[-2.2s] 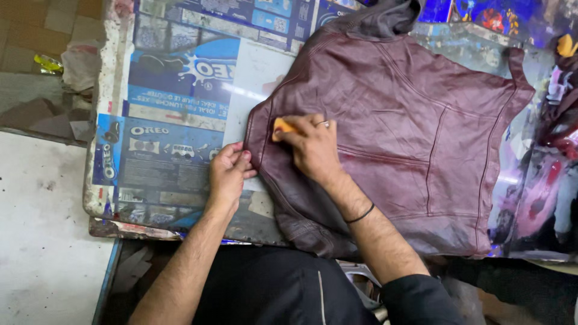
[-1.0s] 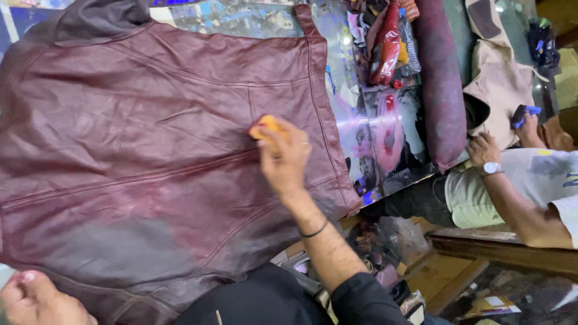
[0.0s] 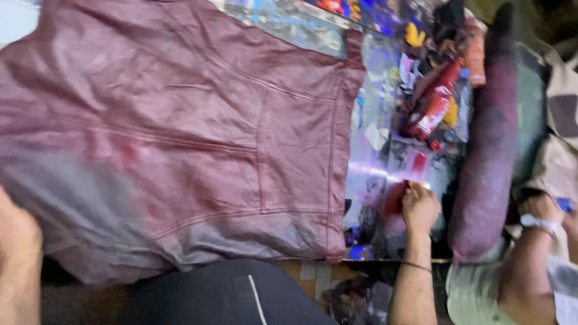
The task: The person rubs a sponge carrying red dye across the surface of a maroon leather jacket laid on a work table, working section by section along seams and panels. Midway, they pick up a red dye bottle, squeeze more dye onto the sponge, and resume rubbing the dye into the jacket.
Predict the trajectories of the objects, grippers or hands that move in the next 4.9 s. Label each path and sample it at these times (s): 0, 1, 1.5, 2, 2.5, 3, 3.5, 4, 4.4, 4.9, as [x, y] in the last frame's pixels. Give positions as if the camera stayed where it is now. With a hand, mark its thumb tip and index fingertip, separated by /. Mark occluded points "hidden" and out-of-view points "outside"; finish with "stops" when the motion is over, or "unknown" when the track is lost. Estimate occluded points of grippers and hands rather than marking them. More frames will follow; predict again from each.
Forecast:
orange sponge stained with red dye: [411, 187] [271, 173] [128, 106] [61, 142] [19, 134] [21, 106] outside outside outside [1, 107]
left hand: [10, 185]/[15, 174] outside outside outside outside outside outside [1, 178]/outside [3, 180]/outside outside
right hand: [412, 189]/[415, 183] [289, 178]/[271, 163] [152, 108]/[142, 93] [75, 147]/[64, 114] [50, 155]/[7, 145] [46, 122]/[7, 111] [34, 133]/outside [30, 117]/outside outside [29, 119]/outside

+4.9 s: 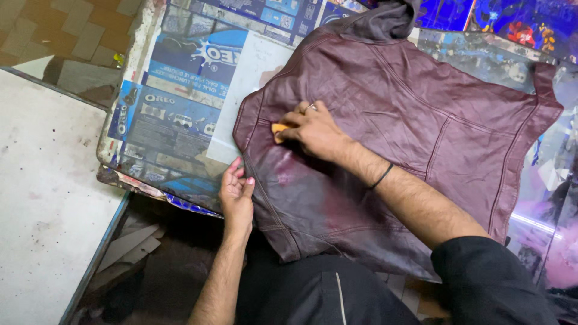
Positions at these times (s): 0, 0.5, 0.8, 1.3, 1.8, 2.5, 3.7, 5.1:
orange sponge stained with red dye: [280, 132] [296, 143] [283, 130] [300, 130] [288, 139] [251, 165] [261, 189] [258, 150]
left hand: [254, 179]/[240, 159] [241, 113]/[228, 97] [238, 115]/[227, 103] [236, 156]/[228, 150] [244, 170]/[241, 165] stops
right hand: [293, 140]/[278, 137] [306, 150]/[292, 142] [291, 138]/[280, 130] [315, 142]/[300, 129] [293, 156]/[279, 147] [269, 174]/[251, 171] [281, 191]/[263, 189] [276, 163]/[254, 156]

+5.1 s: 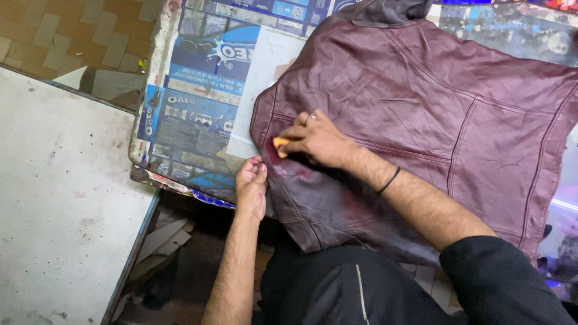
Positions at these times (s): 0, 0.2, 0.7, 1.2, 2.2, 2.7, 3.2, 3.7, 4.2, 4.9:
orange sponge stained with red dye: [281, 144] [283, 160] [303, 160] [284, 180] [279, 191] [264, 153] [308, 174] [289, 167] [295, 139] [289, 139]
left hand: [265, 164]/[264, 157] [264, 165]/[264, 157] [272, 179]/[271, 173] [271, 180]/[270, 175] [270, 181]/[272, 174] [272, 177]/[272, 169] [271, 179]/[273, 170] [270, 183]/[262, 171] [270, 182]/[258, 172] [283, 210]/[260, 192]
right hand: [299, 156]/[277, 151] [311, 162]/[286, 153] [316, 171]/[299, 162] [302, 188]/[284, 184] [302, 201]/[281, 195] [278, 165]/[262, 155] [326, 185]/[308, 177] [304, 181]/[289, 169] [308, 153]/[292, 144] [310, 144]/[290, 133]

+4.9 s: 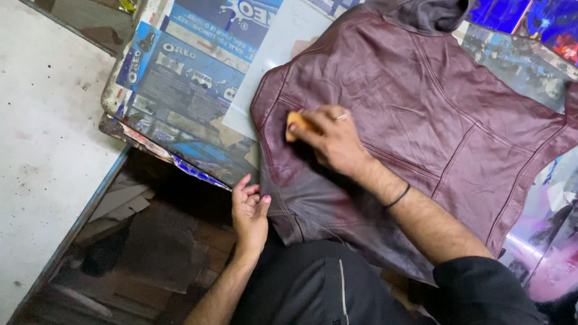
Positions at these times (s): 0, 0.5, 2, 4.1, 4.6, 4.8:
orange sponge stained with red dye: [296, 125] [292, 96] [330, 108] outside outside outside
maroon leather jacket: [399, 144] [399, 144] [399, 144] [399, 144] [389, 143] [401, 130]
left hand: [269, 197]/[249, 175] [269, 198]/[251, 177] [262, 170]/[246, 153] [523, 110]/[540, 97] [530, 102]/[533, 89] [551, 77]/[550, 72]
right hand: [316, 136]/[300, 119] [302, 121]/[282, 110] [339, 126]/[320, 110] outside outside outside

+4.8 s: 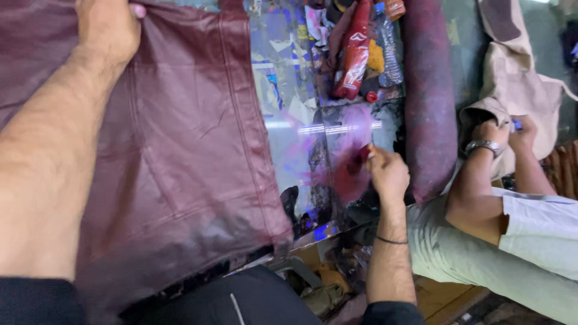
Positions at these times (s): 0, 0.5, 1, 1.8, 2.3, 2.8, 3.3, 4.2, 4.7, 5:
orange sponge stained with red dye: [367, 154] [355, 171] [155, 224] outside outside outside outside outside [19, 288] [10, 309]
left hand: [144, 6]/[141, 1] outside outside outside outside outside outside outside outside outside
right hand: [367, 158]/[370, 153] [353, 175]/[357, 164] [172, 227]/[166, 203] outside outside outside [5, 303]/outside outside [40, 302]/[3, 298] [32, 317]/[9, 309]

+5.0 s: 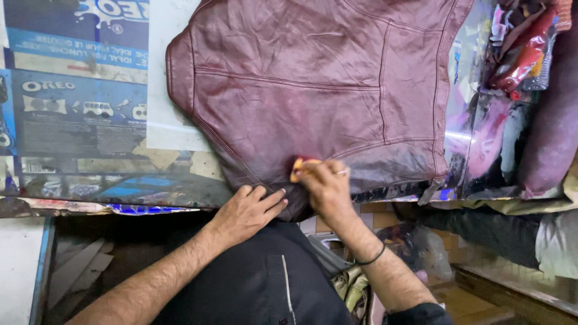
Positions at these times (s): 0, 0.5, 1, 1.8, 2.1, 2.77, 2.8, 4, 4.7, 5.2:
orange sponge stained with red dye: [301, 170] [298, 155] [310, 160] [299, 136] [297, 125] [311, 138] [298, 145] [283, 125] [305, 123] [273, 155]
left hand: [267, 213]/[282, 200] [264, 216]/[279, 202] [257, 211]/[273, 198] [248, 197]/[248, 184] [248, 195]/[248, 184] [249, 187]/[231, 157] [249, 187]/[231, 158] [254, 180]/[225, 163] [257, 170]/[217, 160] [252, 173]/[217, 158]
right hand: [312, 179]/[302, 169] [299, 174]/[289, 168] [313, 174]/[302, 165] [302, 151]/[293, 141] [300, 143]/[291, 133] [314, 155]/[304, 142] [312, 155]/[301, 143] [299, 131]/[285, 125] [314, 137]/[302, 129] [291, 150]/[275, 148]

